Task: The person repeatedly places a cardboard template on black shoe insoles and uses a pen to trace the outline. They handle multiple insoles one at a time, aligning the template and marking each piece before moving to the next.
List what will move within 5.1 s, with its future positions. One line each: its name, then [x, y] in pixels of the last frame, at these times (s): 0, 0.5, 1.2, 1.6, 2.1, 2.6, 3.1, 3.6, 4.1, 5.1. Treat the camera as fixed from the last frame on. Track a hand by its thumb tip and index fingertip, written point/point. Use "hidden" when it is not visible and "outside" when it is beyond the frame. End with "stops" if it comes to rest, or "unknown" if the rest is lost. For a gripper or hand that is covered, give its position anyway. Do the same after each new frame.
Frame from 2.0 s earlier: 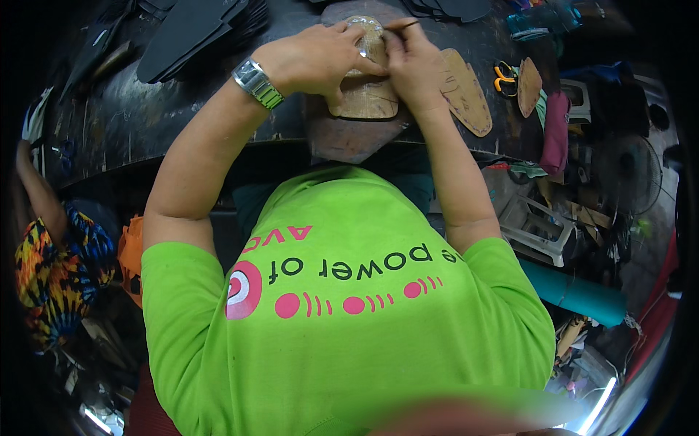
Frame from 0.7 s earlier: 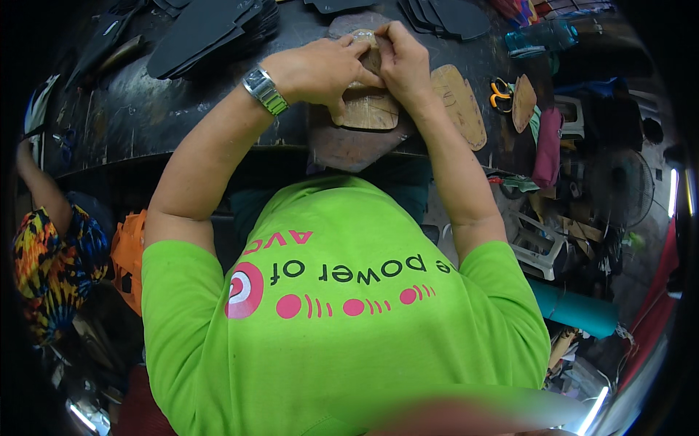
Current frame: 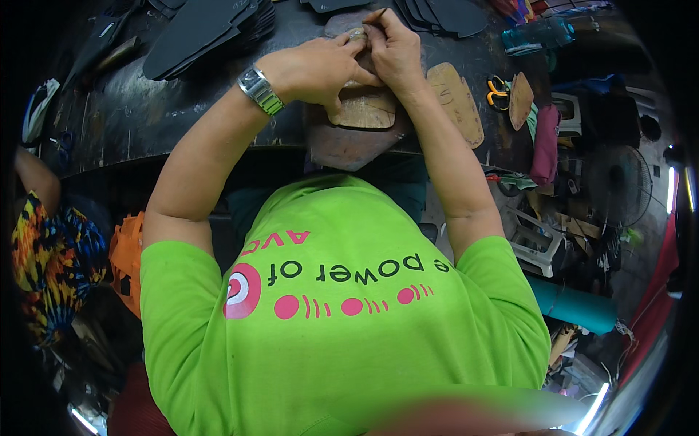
tape-covered cardboard template: [366, 85] [366, 86] [359, 82] [359, 83] [360, 82] [359, 79] [356, 76] [361, 70] [353, 79] [362, 68]
thin pen: [374, 19] [379, 20] [365, 23] [360, 26] [363, 29] [402, 31] [391, 37] [380, 43] [368, 50] [389, 53]
left hand: [325, 115]/[379, 81] [327, 115]/[375, 79] [329, 115]/[345, 68] [329, 114]/[344, 70] [327, 114]/[344, 71] [327, 111]/[347, 44] [327, 108]/[347, 27] [326, 109]/[351, 30] [329, 110]/[350, 32] [324, 111]/[347, 37]
right hand: [372, 24]/[373, 20] [368, 23]/[368, 18] [355, 32]/[354, 28] [349, 36]/[348, 28] [352, 36]/[352, 31] [375, 34]/[376, 29] [345, 71]/[338, 64] [336, 103]/[333, 96] [347, 62]/[344, 56] [324, 89]/[319, 77]

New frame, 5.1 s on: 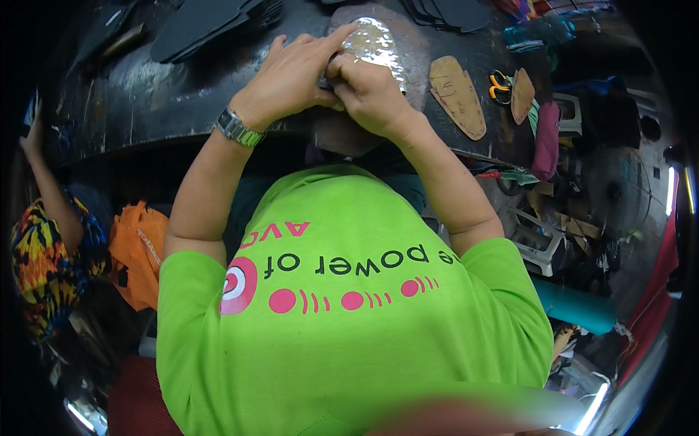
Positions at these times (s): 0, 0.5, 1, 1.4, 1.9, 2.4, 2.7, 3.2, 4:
tape-covered cardboard template: [371, 57] [371, 77] [411, 33] [399, 36] [407, 44] [406, 43] [408, 41] [438, 32] [376, 55]
thin pen: [397, 45] [405, 47] [457, 36] [440, 33] [450, 36] [444, 37] [450, 37] [464, 44] [406, 34]
black insole: hidden hidden [368, 80] [363, 81] outside [210, 14] stops
black insole: hidden outside outside outside outside outside outside [390, 53] [381, 101]
left hand: [333, 98]/[358, 27] [341, 111]/[362, 41] [330, 69]/[326, 30] [354, 65]/[347, 23] [181, 9]/outside [284, 18]/outside [346, 8]/outside [356, 78]/[366, 73] [364, 107]/[368, 78]
right hand: [334, 76]/[330, 64] [385, 58]/[399, 52] [443, 27]/[450, 25] [430, 32]/[436, 27] [435, 37]/[439, 31] [432, 40]/[435, 31] [435, 39]/[442, 31] [453, 41]/[457, 33] [396, 49]/[402, 29]

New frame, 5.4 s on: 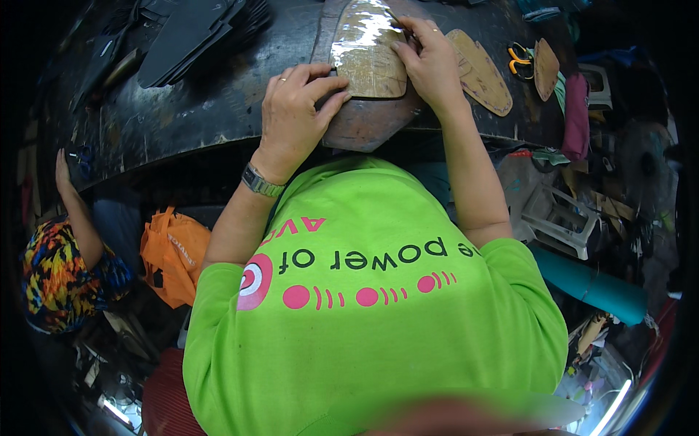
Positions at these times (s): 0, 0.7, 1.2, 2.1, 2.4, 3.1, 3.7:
thin pen: [400, 23] [401, 30] [392, 29] [402, 30] [394, 38] [393, 43] [392, 44]
right hand: [393, 42]/[397, 19] [397, 39]/[399, 23] [397, 39]/[393, 27] [393, 50]/[395, 28] [392, 51]/[393, 33] [391, 54]/[392, 40] [394, 90]/[386, 42]

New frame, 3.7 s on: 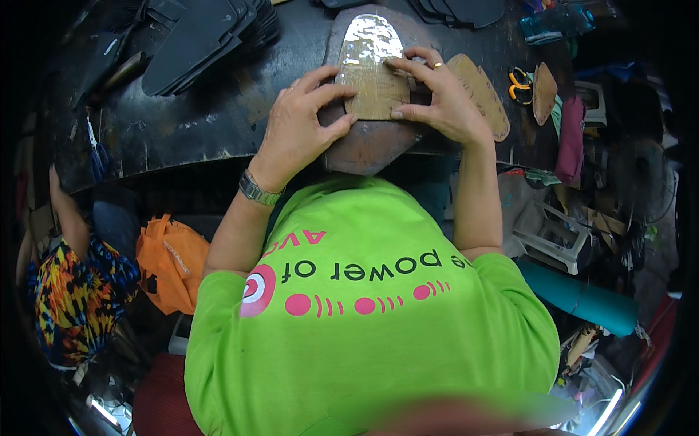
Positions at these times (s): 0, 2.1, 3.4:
thin pen: [398, 68] [441, 74] [437, 87]
left hand: [346, 117]/[349, 91] [347, 101]/[401, 66] [348, 100]/[403, 80]
right hand: [396, 113]/[392, 65] [447, 70]/[445, 60] [442, 77]/[442, 68]

